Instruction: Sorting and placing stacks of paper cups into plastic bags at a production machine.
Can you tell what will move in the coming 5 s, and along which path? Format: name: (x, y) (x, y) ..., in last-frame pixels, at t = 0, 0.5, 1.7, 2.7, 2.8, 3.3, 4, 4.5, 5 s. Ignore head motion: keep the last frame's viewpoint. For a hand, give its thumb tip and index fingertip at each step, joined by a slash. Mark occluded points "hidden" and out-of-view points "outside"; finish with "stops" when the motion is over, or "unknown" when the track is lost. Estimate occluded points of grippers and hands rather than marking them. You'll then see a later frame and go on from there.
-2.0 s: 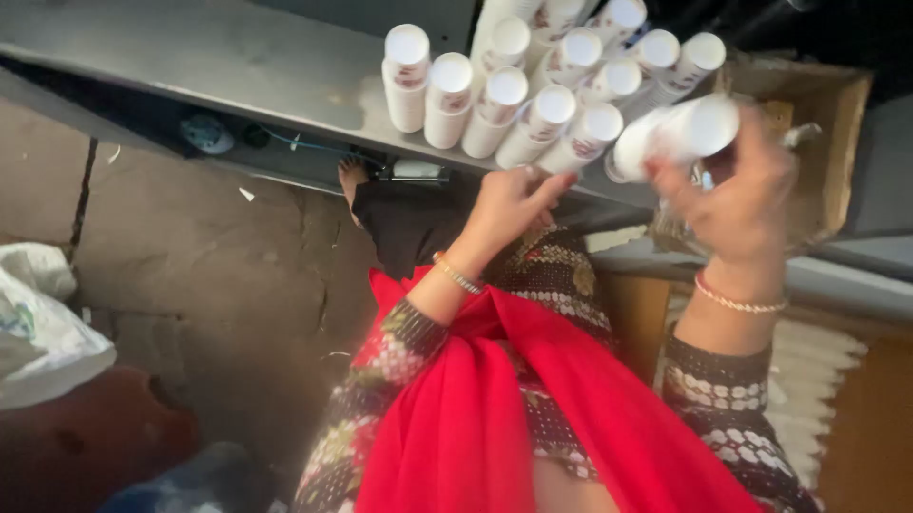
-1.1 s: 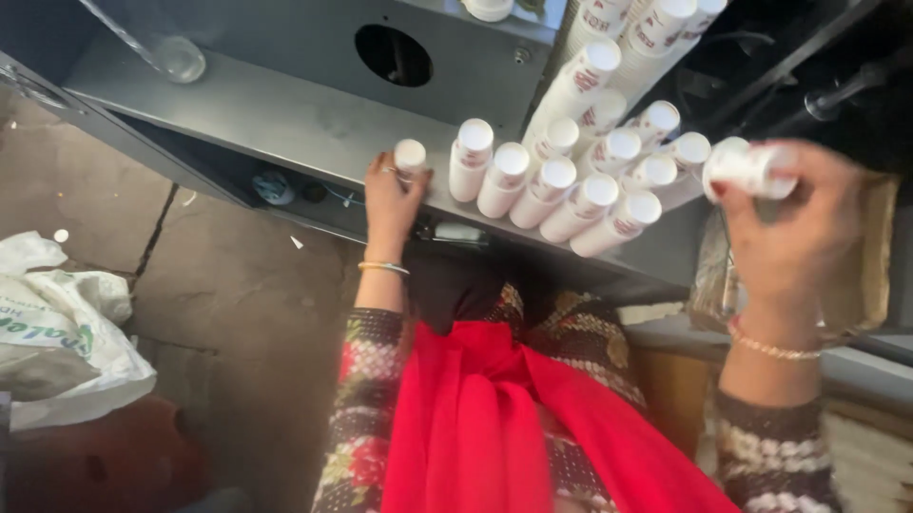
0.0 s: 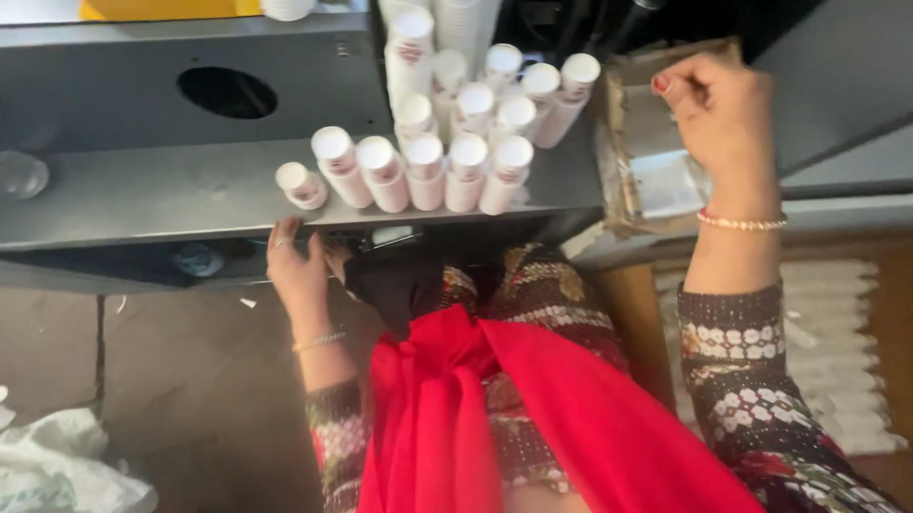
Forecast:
stack of white paper cups: (505, 174) (505, 174) (505, 174) (506, 245) (504, 266) (535, 321) hidden hidden hidden
clear plastic bag: hidden (638, 113) (537, 304) (516, 243) (521, 298) (547, 291) hidden hidden hidden
clear plastic bag: hidden hidden hidden hidden hidden hidden hidden (637, 135) (580, 263)
left hand: (318, 235)/(296, 223) (437, 256)/(438, 254) (506, 267)/(512, 279) (473, 235)/(474, 234) (476, 235)/(476, 232) (545, 283)/(544, 257) (520, 247)/(523, 248) (510, 244)/(515, 244) (549, 228)/(543, 222)
right hand: (658, 82)/(654, 80) (643, 145)/(640, 143) (543, 257)/(538, 262) (506, 210)/(504, 204) (507, 212)/(504, 207) (567, 225)/(577, 219) (646, 145)/(642, 146) (654, 133)/(645, 128) (606, 246)/(598, 246)

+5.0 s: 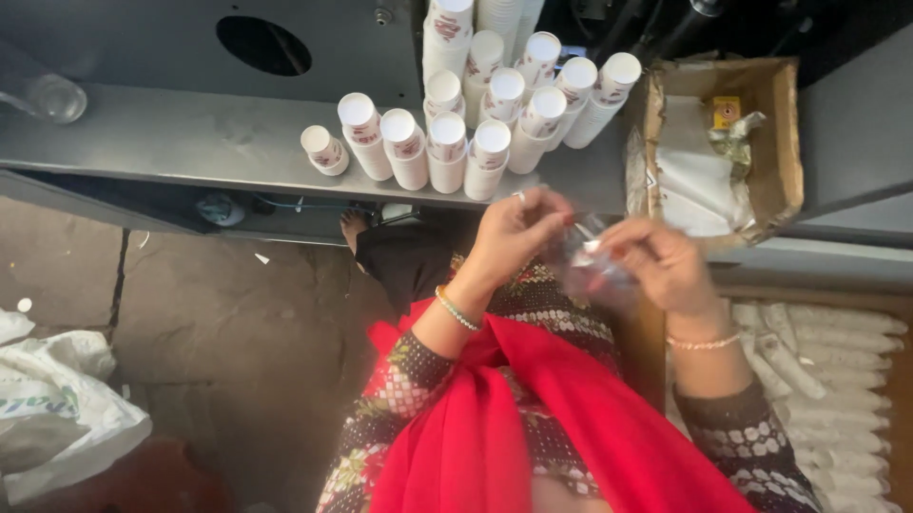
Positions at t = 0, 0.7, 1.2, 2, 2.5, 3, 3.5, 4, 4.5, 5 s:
stack of white paper cups: (536, 128) (516, 164) (515, 191) (515, 191) (527, 199) (537, 327) (551, 320) hidden hidden hidden
clear plastic bag: (591, 259) (546, 327) (547, 295) (538, 288) (558, 182) (536, 313) (551, 315) hidden hidden hidden
clear plastic bag: hidden hidden hidden hidden hidden hidden hidden hidden (684, 138) (579, 256)
left hand: (564, 219)/(560, 212) (530, 273)/(527, 270) (515, 277)/(531, 254) (535, 296)/(532, 289) (493, 214)/(495, 214) (516, 223)/(519, 216) (559, 288)/(553, 272) (525, 252)/(528, 252) (524, 237)/(529, 238) (539, 217)/(560, 233)
right hand: (621, 246)/(612, 244) (519, 180)/(536, 164) (544, 246)/(538, 221) (526, 247)/(529, 250) (540, 174)/(531, 172) (525, 258)/(520, 250) (578, 318)/(590, 299) (664, 138)/(665, 141) (703, 123)/(698, 118) (621, 243)/(617, 239)

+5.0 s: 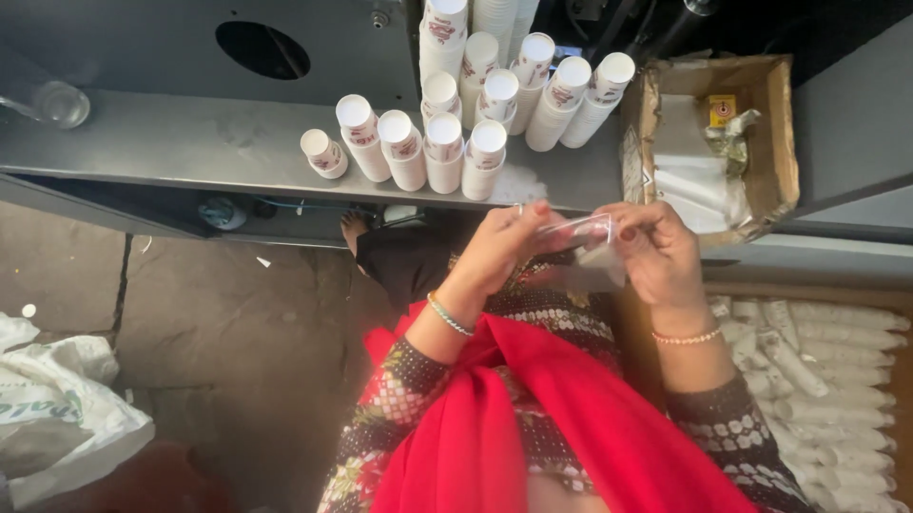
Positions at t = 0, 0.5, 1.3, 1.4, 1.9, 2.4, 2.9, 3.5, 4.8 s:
stack of white paper cups: (599, 98) (599, 98) (599, 98) (599, 98) (599, 98) (599, 98) (530, 229) (536, 302) hidden
clear plastic bag: (582, 249) (532, 261) (562, 296) (565, 285) (537, 303) (560, 240) (560, 215) (548, 280) hidden
left hand: (541, 211)/(562, 227) (513, 208)/(512, 230) (529, 292)/(542, 274) (516, 291)/(541, 260) (499, 270)/(507, 287) (524, 245)/(528, 242) (494, 222)/(496, 221) (551, 281)/(553, 252) (525, 250)/(531, 249)
right hand: (624, 236)/(619, 232) (589, 186)/(588, 192) (543, 191)/(557, 176) (550, 225)/(553, 208) (553, 261)/(552, 277) (548, 202)/(552, 206) (538, 192)/(533, 187) (574, 217)/(577, 216) (699, 135)/(694, 131)

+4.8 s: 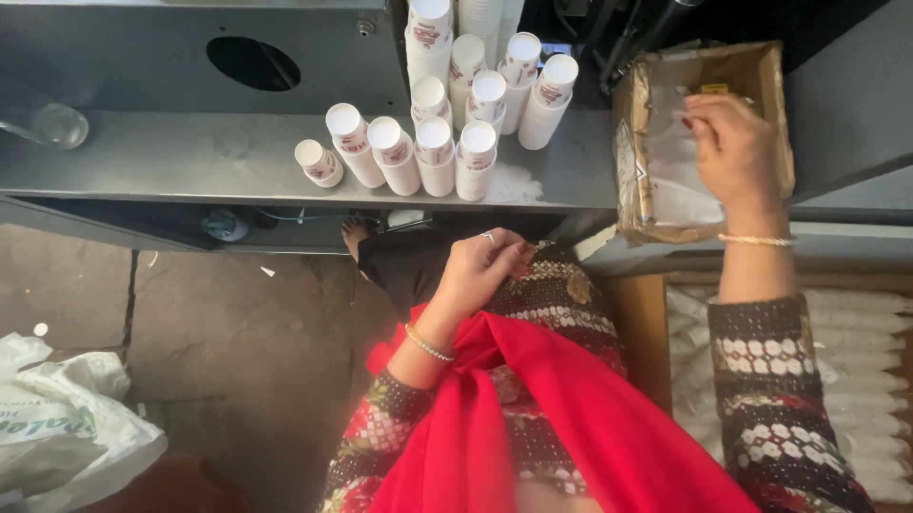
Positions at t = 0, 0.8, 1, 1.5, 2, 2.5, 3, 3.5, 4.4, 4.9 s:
stack of white paper cups: (548, 101) (548, 101) (524, 125) (499, 184) (499, 184) (499, 184) (512, 260) (524, 310) hidden hidden
clear plastic bag: (668, 135) (523, 289) (523, 320) (531, 292) (526, 300) (557, 237) (529, 271) (534, 287) hidden hidden
left hand: (518, 248)/(524, 246) (511, 238)/(506, 254) (527, 278)/(516, 281) (504, 271)/(517, 251) (508, 265)/(498, 290) (498, 220)/(506, 217) (490, 226)/(492, 223) (533, 274)/(541, 250) (520, 249)/(521, 249) (518, 220)/(525, 219)
right hand: (689, 124)/(683, 121) (545, 145)/(552, 134) (530, 120)/(551, 95) (533, 249)/(524, 224) (528, 273)/(529, 272) (546, 184)/(548, 186) (517, 201)/(517, 197) (545, 236)/(546, 229) (673, 153)/(670, 147) (673, 150)/(670, 138)

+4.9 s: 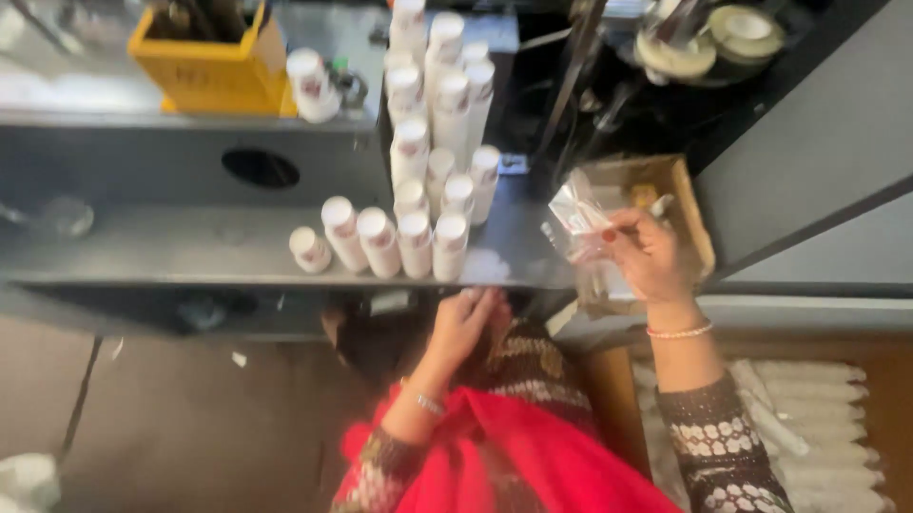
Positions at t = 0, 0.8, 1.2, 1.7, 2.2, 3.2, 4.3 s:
stack of white paper cups: (449, 247) (449, 247) (449, 247) (452, 251) (458, 266) (479, 272) (518, 366)
clear plastic bag: (579, 217) (490, 341) (503, 346) (471, 256) (467, 275) (487, 284) (529, 336)
left hand: (492, 296)/(499, 297) (464, 306)/(466, 297) (492, 330)/(483, 331) (432, 260)/(436, 260) (434, 267)/(438, 265) (443, 258)/(443, 260) (534, 333)/(534, 298)
right hand: (608, 236)/(605, 228) (506, 308)/(508, 318) (482, 303)/(484, 304) (456, 232)/(455, 229) (478, 235)/(461, 238) (476, 243)/(472, 240) (551, 244)/(551, 243)

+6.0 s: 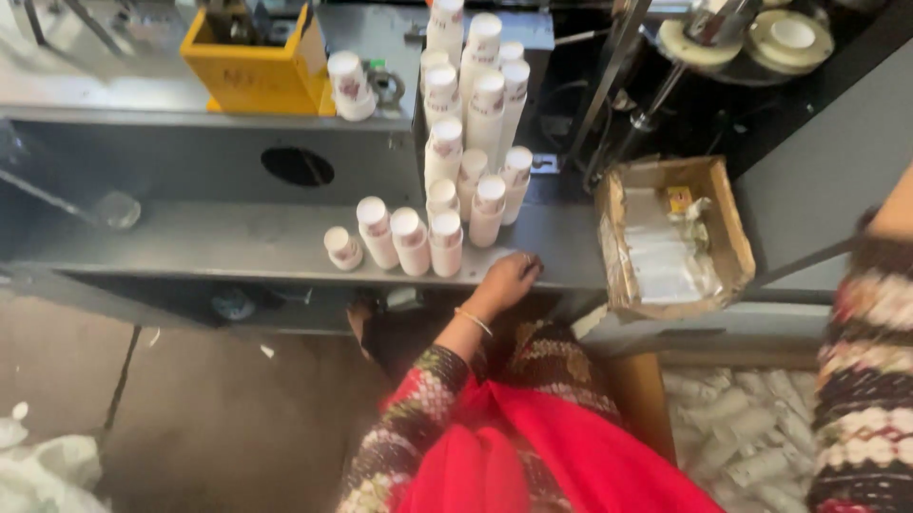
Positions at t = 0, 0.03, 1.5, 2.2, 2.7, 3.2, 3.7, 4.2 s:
tall stack of paper cups: hidden hidden (498, 228) (511, 219) (534, 203) (507, 266) stops
left hand: (538, 270)/(536, 268) (537, 268)/(534, 269) (465, 290)/(457, 288) (470, 274)/(473, 293) (464, 273)/(468, 297) (470, 287)/(470, 310) (498, 293)/(494, 304) (498, 302)/(497, 302)

